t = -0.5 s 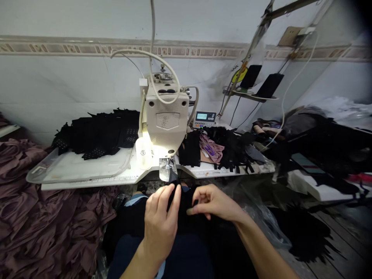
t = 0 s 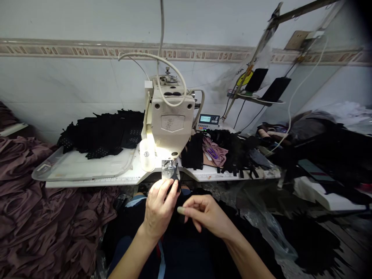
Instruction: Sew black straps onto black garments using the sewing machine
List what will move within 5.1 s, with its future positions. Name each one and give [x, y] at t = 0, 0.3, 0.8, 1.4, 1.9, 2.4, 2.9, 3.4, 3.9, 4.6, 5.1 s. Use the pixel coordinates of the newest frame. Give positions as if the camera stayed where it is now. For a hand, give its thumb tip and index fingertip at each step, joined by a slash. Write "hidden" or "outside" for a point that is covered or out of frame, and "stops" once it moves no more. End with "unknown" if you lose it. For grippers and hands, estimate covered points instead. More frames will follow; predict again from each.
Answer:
black garment: [177, 213] [179, 209] [179, 208] [179, 210] [171, 204] [176, 220] [186, 227] [173, 211] [179, 204] [168, 204] [159, 190]
black strap: [179, 194] [177, 178] [185, 175] [184, 176] [181, 174] [174, 196] [182, 201] [178, 182] [178, 167] [183, 178] [183, 183]
left hand: [174, 193]/[178, 182] [170, 193]/[177, 180] [171, 188]/[181, 176] [170, 186]/[176, 173] [168, 183]/[164, 191] [172, 202]/[170, 190] [176, 219]/[175, 211] [172, 191]/[174, 195] [174, 191]/[176, 178] [150, 204]/[152, 206] [136, 191]/[139, 185]
right hand: [179, 211]/[182, 215] [173, 174]/[174, 177] [183, 181]/[177, 186] [182, 181]/[181, 186] [178, 185]/[175, 191] [176, 204]/[181, 195] [182, 205]/[182, 197] [177, 172]/[179, 173] [174, 161]/[173, 159] [184, 183]/[182, 193] [180, 198]/[185, 204]

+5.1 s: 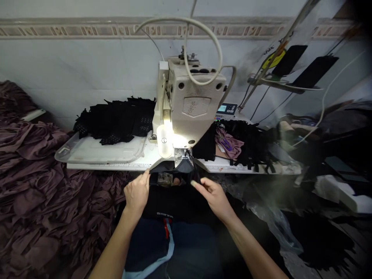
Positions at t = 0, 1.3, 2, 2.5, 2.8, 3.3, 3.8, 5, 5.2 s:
black garment: [171, 177] [191, 191] [195, 195] [191, 192] [179, 189] [210, 197] [222, 216] hidden hidden
black garment with studs: hidden hidden hidden hidden hidden [171, 203] [171, 203] [206, 218] [200, 212]
black strap: [196, 172] [189, 165] [199, 162] [199, 166] [185, 186] [204, 190] hidden hidden hidden
left hand: [148, 176]/[151, 171] [189, 182]/[193, 171] [194, 180]/[194, 166] [192, 177]/[192, 163] [174, 178]/[179, 169] [185, 230]/[186, 233] [191, 245]/[194, 244] [210, 209]/[217, 213] [195, 202]/[205, 199]
right hand: [193, 186]/[197, 192] [188, 161]/[184, 162] [199, 167]/[193, 161] [198, 173]/[186, 169] [173, 217]/[169, 205] [227, 205]/[225, 205] [214, 194]/[212, 191] [205, 191]/[205, 194] [197, 184]/[197, 185]

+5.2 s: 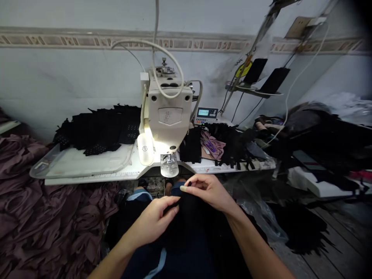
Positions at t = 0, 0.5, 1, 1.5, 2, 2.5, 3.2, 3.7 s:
black garment with studs: [186, 215] [180, 205] [184, 207] [182, 203] [174, 202] [171, 194] [187, 226] [183, 219]
left hand: [179, 206]/[189, 202] [168, 188]/[176, 177] [179, 190]/[180, 177] [179, 185]/[178, 170] [170, 180]/[172, 169] [159, 183]/[157, 188] [184, 209]/[185, 202] [173, 190]/[178, 186]
right hand: [181, 188]/[182, 189] [173, 164]/[171, 165] [180, 175]/[172, 167] [182, 178]/[182, 188] [183, 194]/[185, 199] [186, 181]/[184, 181] [186, 196]/[185, 185] [183, 171]/[184, 178]

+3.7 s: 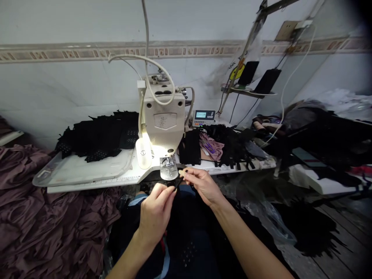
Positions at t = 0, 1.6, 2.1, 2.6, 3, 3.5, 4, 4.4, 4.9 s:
black garment with studs: [183, 221] hidden hidden hidden [175, 204] [175, 204] [175, 204] [180, 208] [180, 201]
black strap: hidden [231, 130] [238, 121] [224, 162] [191, 198] [187, 203] [187, 204] [186, 202] [176, 186]
right hand: [182, 173]/[183, 180] [230, 135]/[227, 131] [241, 113]/[240, 113] [225, 150]/[221, 149] [195, 185]/[194, 182] [194, 186]/[189, 180] [183, 211]/[183, 193] [190, 200]/[190, 205] [175, 220]/[181, 221]

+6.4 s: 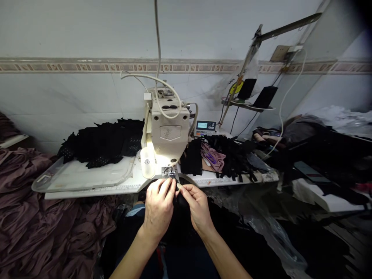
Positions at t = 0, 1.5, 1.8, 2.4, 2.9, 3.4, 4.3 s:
black garment with studs: [181, 215] [179, 219] [176, 216] [183, 212] [170, 212] [164, 208] [177, 232]
black strap: [181, 181] [179, 195] [175, 182] [178, 170] [183, 183] [182, 193] hidden
left hand: [171, 190]/[177, 180] [178, 206]/[180, 200] [170, 193]/[172, 188] [179, 193]/[178, 179] [155, 215]/[159, 211] [139, 228]/[136, 226] [172, 209]/[174, 210]
right hand: [180, 187]/[178, 190] [182, 185]/[183, 185] [177, 171]/[177, 172] [174, 162]/[172, 160] [180, 189]/[180, 193] [176, 211]/[175, 197] [173, 197]/[177, 207]

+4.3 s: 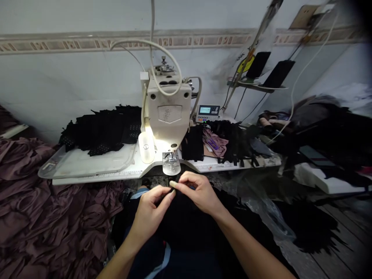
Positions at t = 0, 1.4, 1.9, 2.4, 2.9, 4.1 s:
black garment with studs: [177, 213] hidden [179, 194] [181, 198] [181, 203] [180, 196]
black strap: hidden [187, 140] [209, 160] [204, 210] [184, 198] [185, 165]
right hand: [173, 182]/[178, 190] [183, 139]/[186, 141] [198, 154]/[198, 150] [202, 217]/[196, 206] [185, 194]/[190, 198] [183, 170]/[179, 176]

